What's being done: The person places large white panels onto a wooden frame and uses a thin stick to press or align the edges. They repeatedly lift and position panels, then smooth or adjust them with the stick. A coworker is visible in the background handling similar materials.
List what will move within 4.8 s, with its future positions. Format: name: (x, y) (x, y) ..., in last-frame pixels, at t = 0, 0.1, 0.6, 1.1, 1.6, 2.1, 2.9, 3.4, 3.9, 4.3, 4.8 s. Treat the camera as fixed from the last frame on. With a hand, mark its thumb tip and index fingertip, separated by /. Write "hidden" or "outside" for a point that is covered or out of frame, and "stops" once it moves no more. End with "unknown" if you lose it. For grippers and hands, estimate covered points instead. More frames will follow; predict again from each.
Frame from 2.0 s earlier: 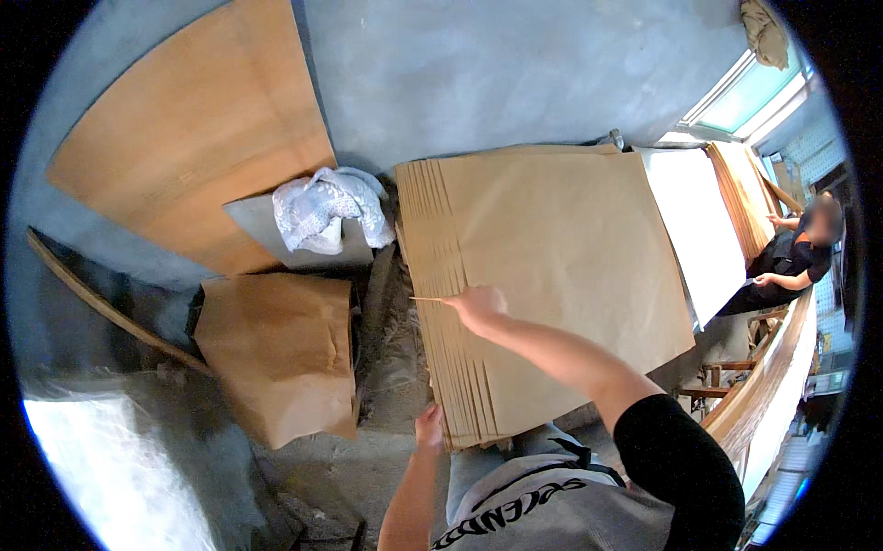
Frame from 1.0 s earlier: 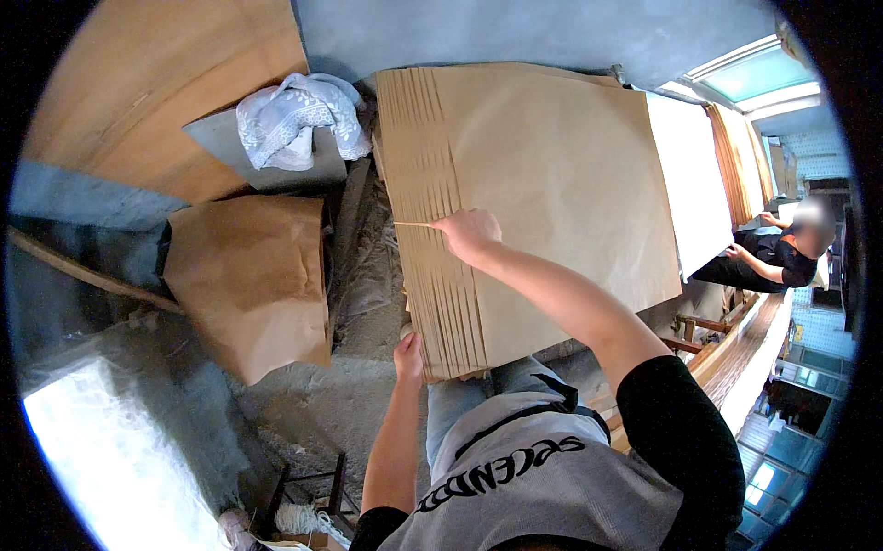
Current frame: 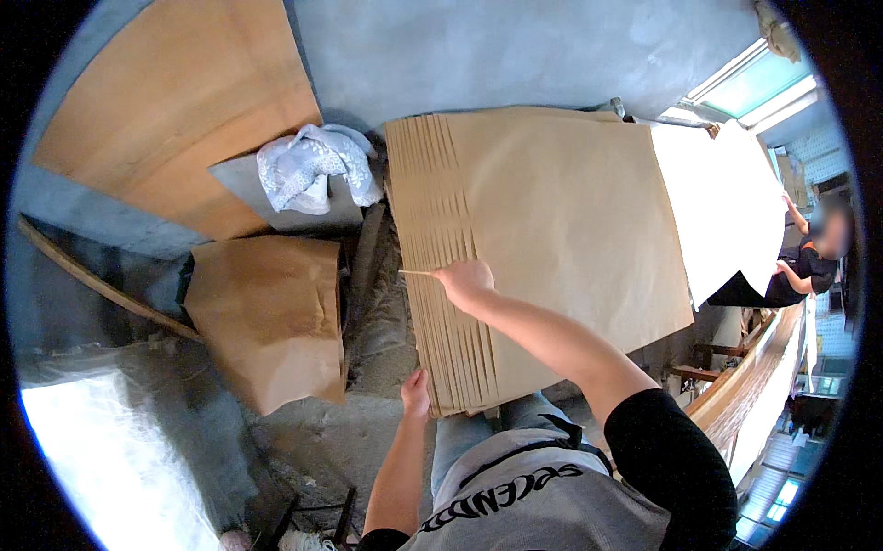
thin wooden stick: (424, 273) (453, 264) (458, 252) (455, 256) (456, 258) (454, 273) (504, 300) (526, 296) (525, 285) (528, 265) (519, 264)
bunch of brown paper sheets: (566, 241) (563, 239) (571, 233) (573, 233) (578, 224) (583, 234) (595, 243) (613, 251) (622, 249) (622, 239) (623, 251)
left hand: (426, 368)/(430, 367) (426, 370)/(431, 370) (428, 372)/(432, 371) (429, 369)/(433, 367) (428, 371)/(433, 370) (426, 370)/(431, 368) (419, 370)/(418, 365) (512, 390)/(516, 370) (505, 392)/(508, 369) stops
right hand: (461, 274)/(451, 274) (475, 273)/(468, 272) (481, 260)/(468, 257) (484, 262)/(473, 256) (485, 268)/(470, 265) (488, 281)/(476, 277) (536, 309)/(519, 303) (556, 307)/(540, 296) (554, 291)/(537, 284) (543, 277)/(529, 269) (539, 269)/(526, 262)

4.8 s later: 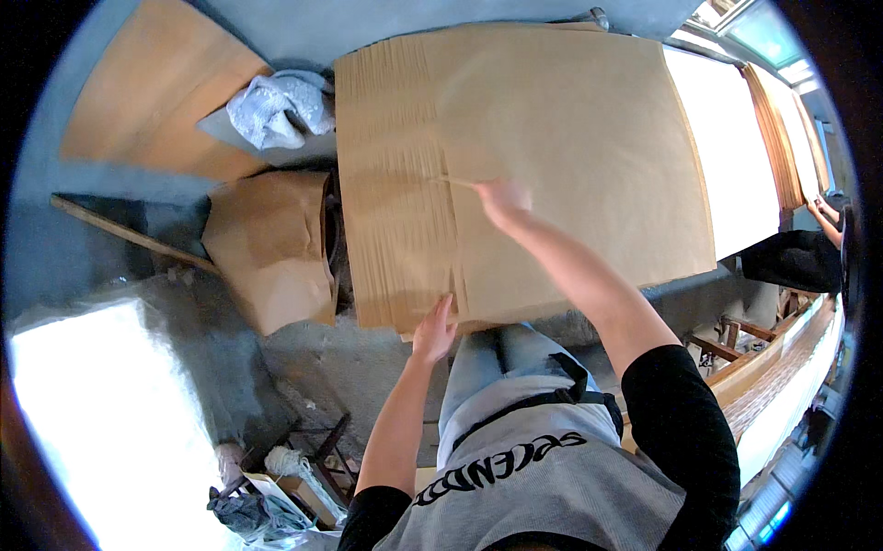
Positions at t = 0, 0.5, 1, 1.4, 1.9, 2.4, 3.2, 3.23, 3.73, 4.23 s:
thin wooden stick: (464, 183) (460, 188) (546, 212) (599, 279) (660, 270) (625, 281) (635, 269) (641, 270) (700, 261) (732, 249)
bunch of brown paper sheets: (573, 165) (561, 159) (562, 177) (565, 195) (562, 186) (536, 174) (561, 191) (562, 190) (530, 186) (529, 169)
large white sheet: (728, 149) (728, 149) (728, 149) (728, 149) (728, 149) (728, 149) (728, 149) (728, 149) (715, 175) (721, 148)
left hand: (453, 325)/(447, 297) (450, 302)/(443, 288) (441, 274)/(437, 268) (511, 307)/(509, 300) (494, 283)/(501, 285) (482, 314)/(473, 307) (460, 300)/(466, 308) (459, 301)/(464, 309) (448, 313)/(448, 320) (464, 317)/(463, 318)
right hand: (486, 188)/(475, 182) (495, 197)/(480, 189) (564, 233)/(560, 223) (603, 312)/(599, 309) (645, 273)/(642, 290) (625, 287)/(625, 290) (631, 279)/(631, 291) (637, 279)/(636, 290) (698, 267)/(700, 270) (741, 241)/(738, 244)

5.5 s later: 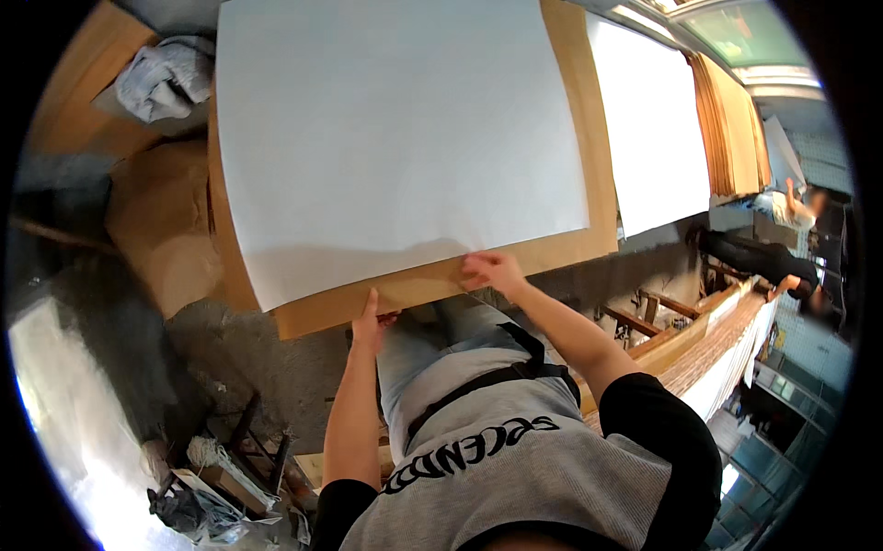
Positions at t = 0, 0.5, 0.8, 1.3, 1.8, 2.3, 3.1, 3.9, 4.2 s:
thin wooden stick: (476, 259) (574, 237) (555, 217) (588, 260) (592, 263) (608, 263) (555, 255) (563, 253) (628, 269)
bunch of brown paper sheets: (421, 285) (449, 277) (437, 273) (270, 242) (275, 250) (262, 229) (250, 189) (288, 99) (615, 49)
large white sheet: (400, 138) (412, 144) (406, 141) (431, 173) (434, 181) (443, 182) (477, 172) (519, 166) (593, 174)
left hand: (372, 292)/(382, 294) (364, 290)/(370, 295) (367, 290)/(371, 295) (320, 310)/(334, 310) (318, 306)/(328, 307) (312, 310)/(322, 313) (296, 324)/(306, 324) (311, 286)/(319, 285) (441, 113)/(432, 116)
right hand: (485, 257)/(479, 256) (553, 221)/(553, 231) (539, 203)/(541, 210) (583, 235)/(582, 241) (585, 239)/(585, 245) (605, 247)/(599, 252) (546, 269)/(541, 282) (548, 264)/(540, 277) (614, 274)/(601, 282)

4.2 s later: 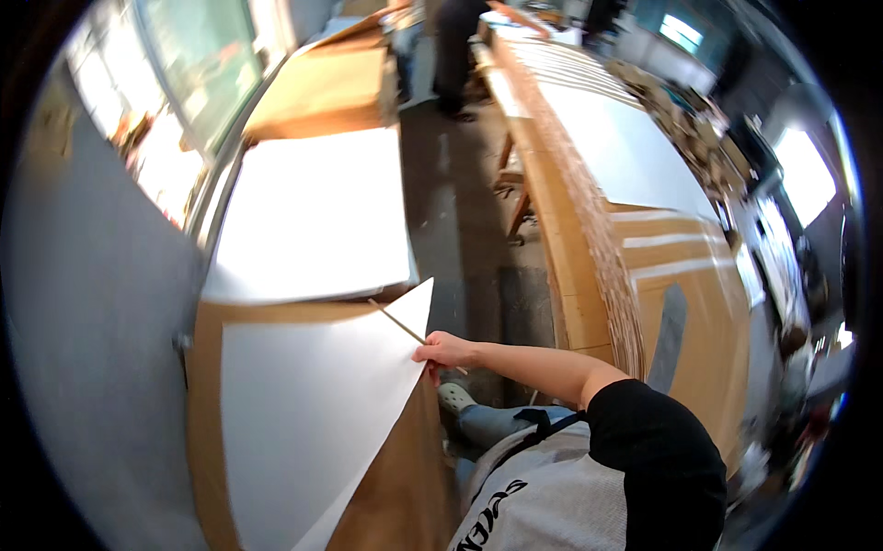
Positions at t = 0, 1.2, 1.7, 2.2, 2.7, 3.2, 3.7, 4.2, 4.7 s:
thin wooden stick: (411, 333) hidden (689, 208) (618, 243) (613, 254) (617, 244) (617, 247) (613, 247) (614, 240)
bunch of brown paper sheets: (207, 413) (605, 34) (605, 66) (597, 108) (593, 105) (589, 104) stops
large white sheet: (310, 406) hidden (665, 155) (639, 194) (631, 192) (624, 183) stops
right hand: (414, 355)/(422, 367) (769, 76)/(763, 73) (682, 196)/(678, 211) (622, 235)/(619, 245) (613, 245)/(612, 257) (618, 237)/(615, 246) (618, 237)/(616, 251) (616, 239)/(614, 250) (615, 230)/(613, 245)

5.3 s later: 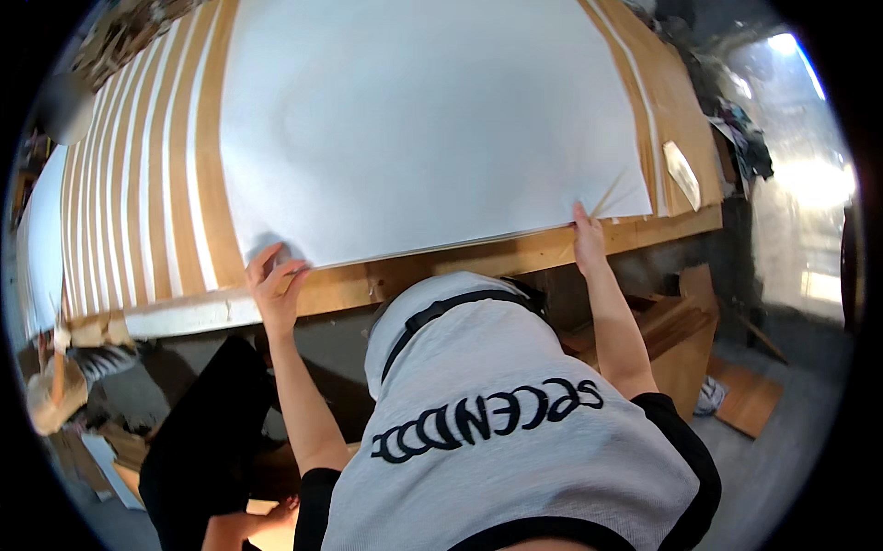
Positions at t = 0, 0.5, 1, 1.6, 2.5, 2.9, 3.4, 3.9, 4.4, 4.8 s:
thin wooden stick: (600, 202) (593, 208) (605, 214) (600, 242) (606, 312) (643, 329) (658, 364) (682, 378) (671, 386) (676, 384)
bunch of brown paper sheets: (211, 152) (212, 126) (211, 108) (220, 115) hidden hidden hidden hidden hidden hidden
large white sheet: (421, 117) (437, 112) (441, 103) (478, 79) (478, 79) hidden hidden hidden hidden hidden
left hand: (307, 273)/(300, 265) (304, 273)/(298, 266) (302, 272)/(296, 265) (288, 273)/(283, 270) (575, 280)/(577, 280) (652, 255)/(649, 254) (692, 257)/(689, 258) (709, 280)/(706, 282) (700, 320)/(697, 328) (696, 305)/(690, 316)
right hand: (579, 207)/(571, 214) (577, 211)/(565, 215) (587, 213)/(575, 221) (606, 261)/(594, 265) (607, 327)/(600, 326) (642, 339)/(635, 339) (656, 369)/(651, 369) (678, 381)/(677, 380) stops

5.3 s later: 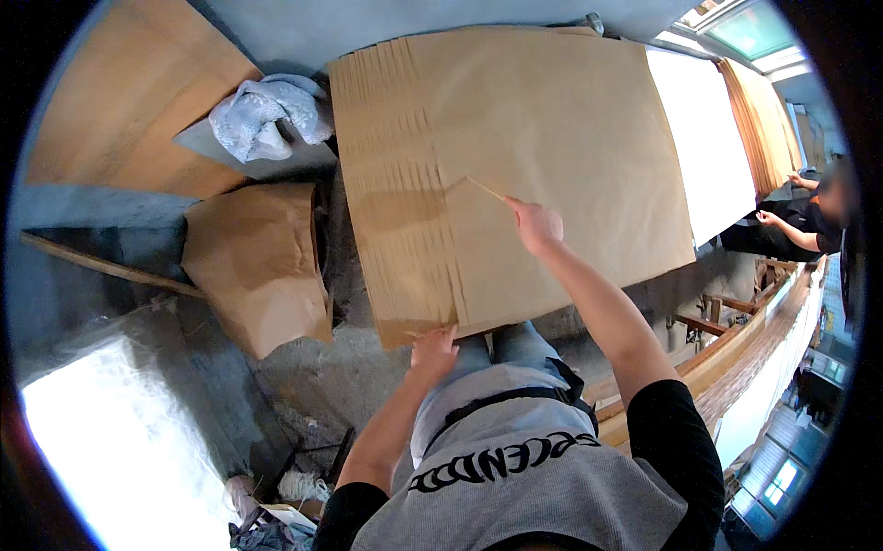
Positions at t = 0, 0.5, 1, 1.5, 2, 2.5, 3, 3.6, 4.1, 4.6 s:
thin wooden stick: (494, 193) (531, 233) (641, 272) (654, 249) (659, 266) (695, 238) (706, 236) (550, 220) (476, 345) (658, 265)
bunch of brown paper sheets: (555, 165) (556, 180) (549, 200) (551, 213) (558, 203) (564, 192) (566, 182) (479, 158) (431, 279) (568, 305)
large white sheet: (704, 141) (704, 141) (704, 141) (704, 141) (704, 141) (709, 166) (703, 159) (667, 202) (584, 191) (568, 188)
left hand: (455, 341)/(451, 329) (432, 274)/(429, 270) (496, 322)/(498, 309) (508, 310)/(512, 311) (502, 317)/(504, 317) (488, 323)/(490, 327) (494, 325)/(494, 328) (515, 312)/(514, 312) (521, 313)/(524, 308) (506, 320)/(516, 323)
right hand: (525, 211)/(512, 198) (563, 262)/(555, 249) (650, 291)/(650, 280) (669, 261)/(664, 254) (672, 276)/(666, 270) (690, 253)/(691, 255) (709, 238)/(709, 238) (581, 252)/(581, 245) (510, 332)/(495, 322) (646, 268)/(639, 269)

